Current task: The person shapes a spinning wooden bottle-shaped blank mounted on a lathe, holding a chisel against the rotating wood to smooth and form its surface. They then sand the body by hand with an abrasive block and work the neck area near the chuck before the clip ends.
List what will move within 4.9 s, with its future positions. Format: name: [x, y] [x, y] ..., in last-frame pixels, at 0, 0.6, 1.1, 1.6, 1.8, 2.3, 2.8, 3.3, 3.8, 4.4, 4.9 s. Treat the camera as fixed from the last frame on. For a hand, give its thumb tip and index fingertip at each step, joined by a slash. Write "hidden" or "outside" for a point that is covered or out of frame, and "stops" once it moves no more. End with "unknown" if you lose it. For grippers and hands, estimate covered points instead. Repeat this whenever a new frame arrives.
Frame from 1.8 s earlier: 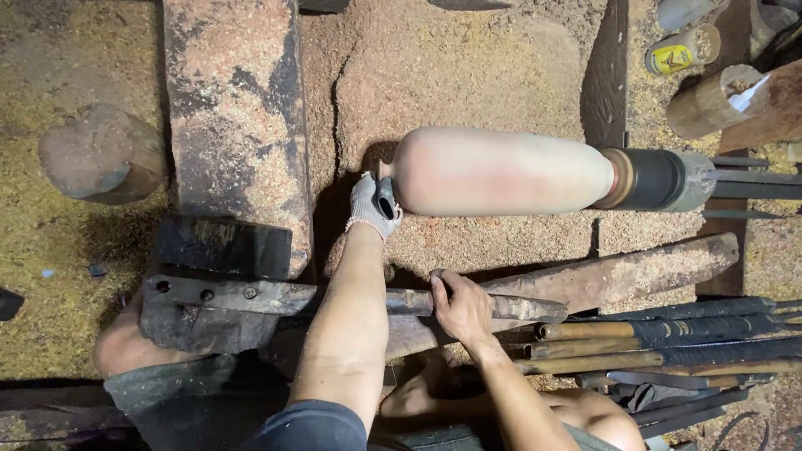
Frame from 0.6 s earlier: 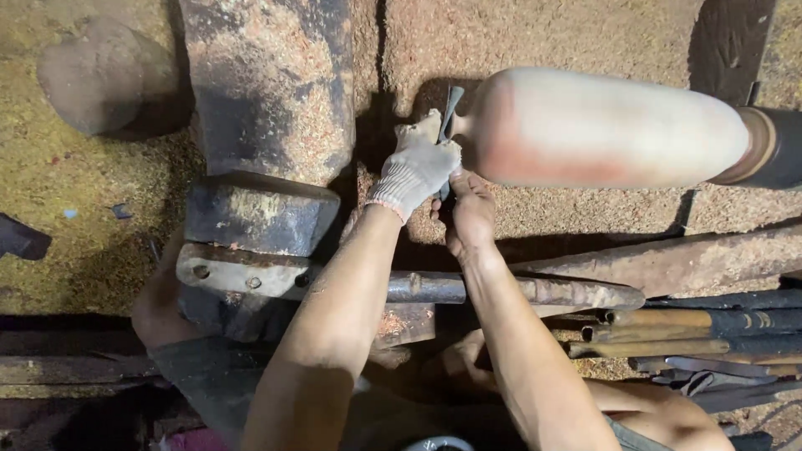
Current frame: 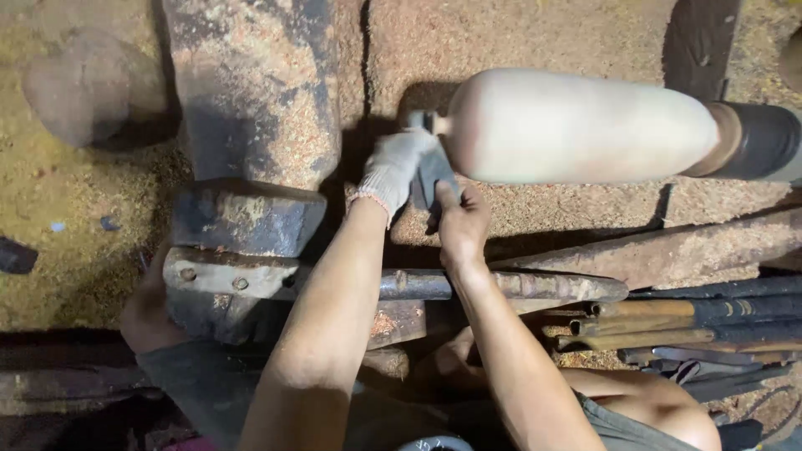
folded dark grey sandpaper: [432, 165] [457, 215] [464, 216] [435, 164] [430, 154] [429, 152] [431, 156] [428, 158] [428, 159] [438, 162] [428, 144]
left hand: [430, 144]/[427, 151] [449, 211]/[428, 227] [458, 222]/[463, 232] [419, 142]/[424, 148] [408, 135]/[419, 148] [411, 135]/[420, 152] [418, 132]/[421, 152] [426, 136]/[442, 141] [425, 144]/[433, 146] [418, 147]/[429, 153] [422, 120]/[420, 121]
right hand: [442, 183]/[439, 197] [455, 263]/[474, 219] [480, 267]/[491, 240] [460, 241]/[469, 221] [468, 249]/[469, 237] [470, 244]/[470, 232] stops

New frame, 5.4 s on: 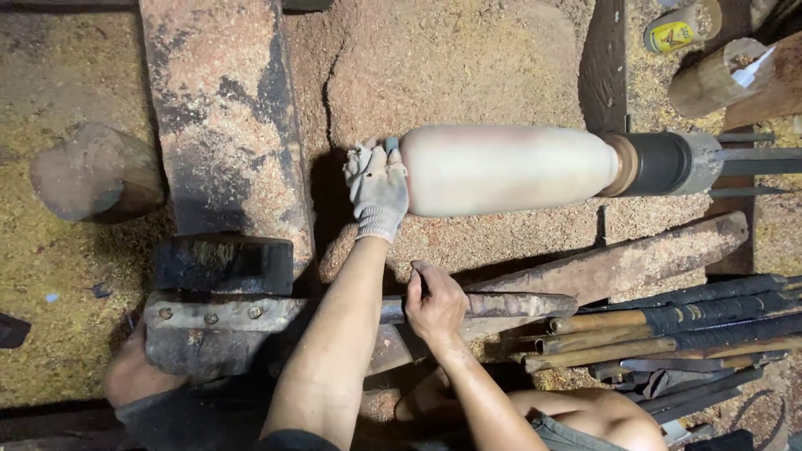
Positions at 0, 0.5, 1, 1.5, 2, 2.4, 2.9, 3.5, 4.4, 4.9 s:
folded dark grey sandpaper: [391, 148] [420, 144] [415, 131] hidden hidden hidden [403, 216] hidden hidden hidden
left hand: [393, 154]/[384, 150] [420, 143]/[407, 131] [413, 144]/[400, 105] [450, 166]/[441, 129] [482, 178]/[463, 141] [474, 152]/[450, 127] [426, 153]/[413, 138] [489, 176]/[459, 143] [479, 165]/[480, 142] [491, 159]/[484, 155]
right hand: [416, 273]/[417, 262] [417, 274]/[416, 265] [421, 279]/[420, 272] [418, 282]/[418, 272] [419, 278]/[419, 271] [418, 280]/[418, 273] [420, 282]/[421, 275] [422, 280]/[421, 271] [453, 208]/[492, 136] [474, 192]/[509, 132]

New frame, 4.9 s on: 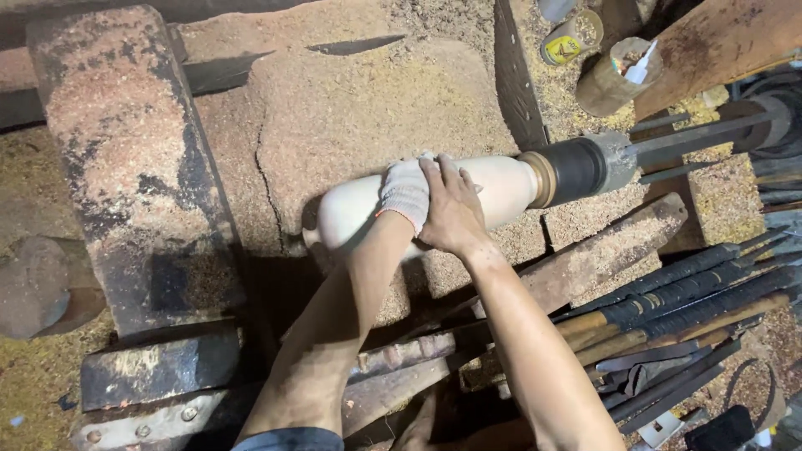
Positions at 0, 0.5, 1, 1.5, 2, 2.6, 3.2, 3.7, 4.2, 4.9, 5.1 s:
left hand: [433, 176]/[427, 172] [368, 185]/[364, 180] [453, 187]/[454, 174] [472, 220]/[473, 191] [443, 201]/[440, 186] [373, 183]/[369, 173] [489, 200]/[494, 172] [509, 205]/[521, 170] [448, 207]/[467, 179] [509, 202]/[515, 174] [512, 199]/[519, 162]
right hand: [404, 221]/[425, 156] [366, 240]/[356, 169] [443, 223]/[451, 153] [469, 214]/[480, 147] [436, 222]/[442, 154] [361, 240]/[355, 169] [473, 220]/[489, 155] [493, 215]/[512, 150] [466, 214]/[477, 151] [491, 215]/[511, 158] [500, 221]/[523, 162]

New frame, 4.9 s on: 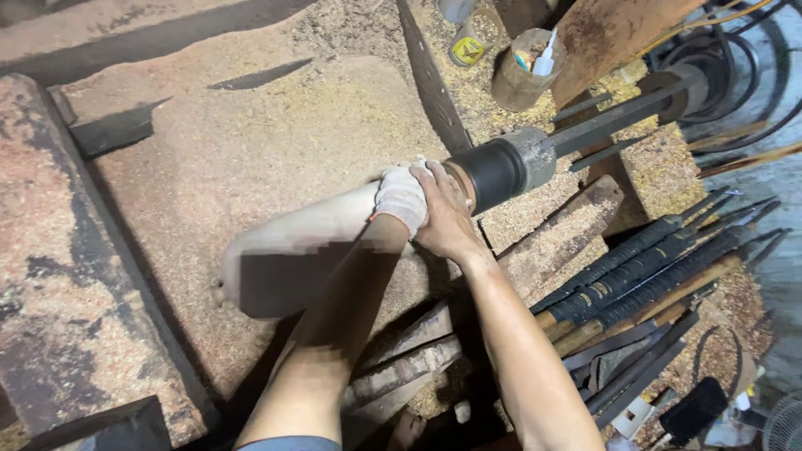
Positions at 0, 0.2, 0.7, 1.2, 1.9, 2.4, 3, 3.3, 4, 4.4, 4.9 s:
left hand: [432, 209]/[435, 179] [436, 205]/[436, 167] [408, 217]/[403, 177] [363, 218]/[358, 190] [324, 225]/[318, 193] [291, 234]/[284, 207] [359, 211]/[357, 178] [410, 200]/[407, 166] [397, 202]/[389, 169] [318, 222]/[311, 198] [270, 222]/[275, 225]
right hand: [406, 230]/[411, 169] [418, 233]/[425, 171] [398, 242]/[381, 180] [349, 257]/[328, 198] [314, 273]/[282, 218] [268, 293]/[235, 237] [334, 251]/[326, 195] [393, 234]/[384, 174] [385, 236]/[362, 176] [286, 268]/[261, 208] [249, 286]/[204, 242]

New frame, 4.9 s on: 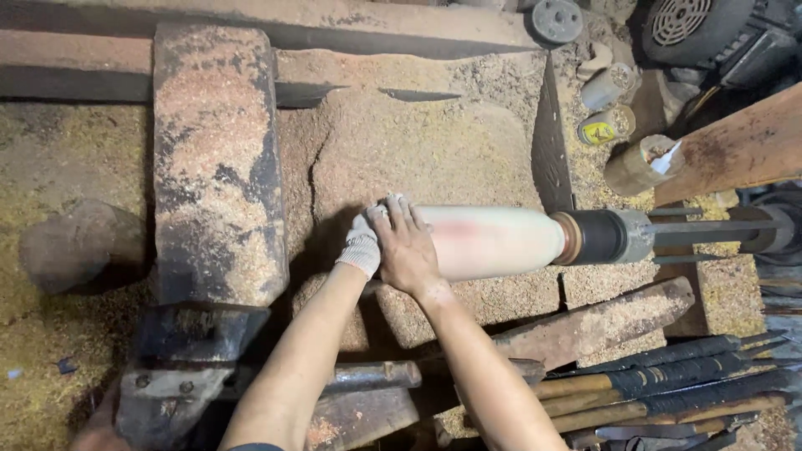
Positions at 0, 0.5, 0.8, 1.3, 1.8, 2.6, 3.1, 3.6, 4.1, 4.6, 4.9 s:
folded dark grey sandpaper: hidden hidden [438, 338] [367, 291] [373, 277] [371, 276] [371, 270] [374, 282] [373, 269] [375, 282] [375, 283]
left hand: [388, 212]/[386, 216] [456, 224]/[459, 211] [446, 255]/[445, 230] [366, 276]/[370, 282] [375, 282]/[365, 259] [376, 277]/[376, 275] [375, 286]/[369, 267] [374, 275]/[374, 279] [377, 279]/[368, 257] [376, 276]/[377, 283] [379, 278]/[367, 283]
right hand: [384, 257]/[373, 206] [429, 263]/[456, 210] [445, 323]/[452, 297] [380, 336]/[399, 313] [408, 341]/[412, 325] stops

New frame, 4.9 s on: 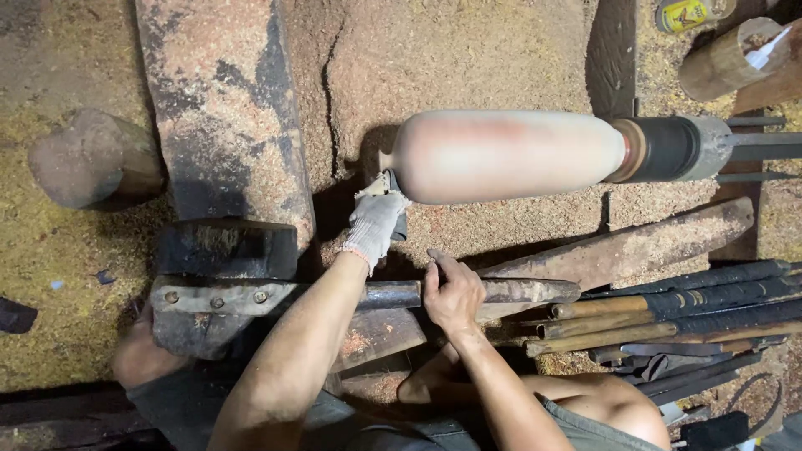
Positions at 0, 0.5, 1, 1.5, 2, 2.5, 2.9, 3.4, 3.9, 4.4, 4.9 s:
folded dark grey sandpaper: [397, 209] [400, 211] [401, 210] [399, 210] [395, 209] [376, 199] [391, 185] [394, 183] [400, 189] [404, 191] [412, 202]
left hand: [402, 203]/[388, 210] [404, 201]/[393, 204] [403, 204]/[398, 210] [403, 208]/[398, 214] [392, 209]/[392, 210] [363, 176]/[372, 184] [378, 178]/[387, 180] [368, 170]/[381, 179] [380, 173]/[388, 177] [389, 173]/[403, 187] [391, 179]/[417, 189]

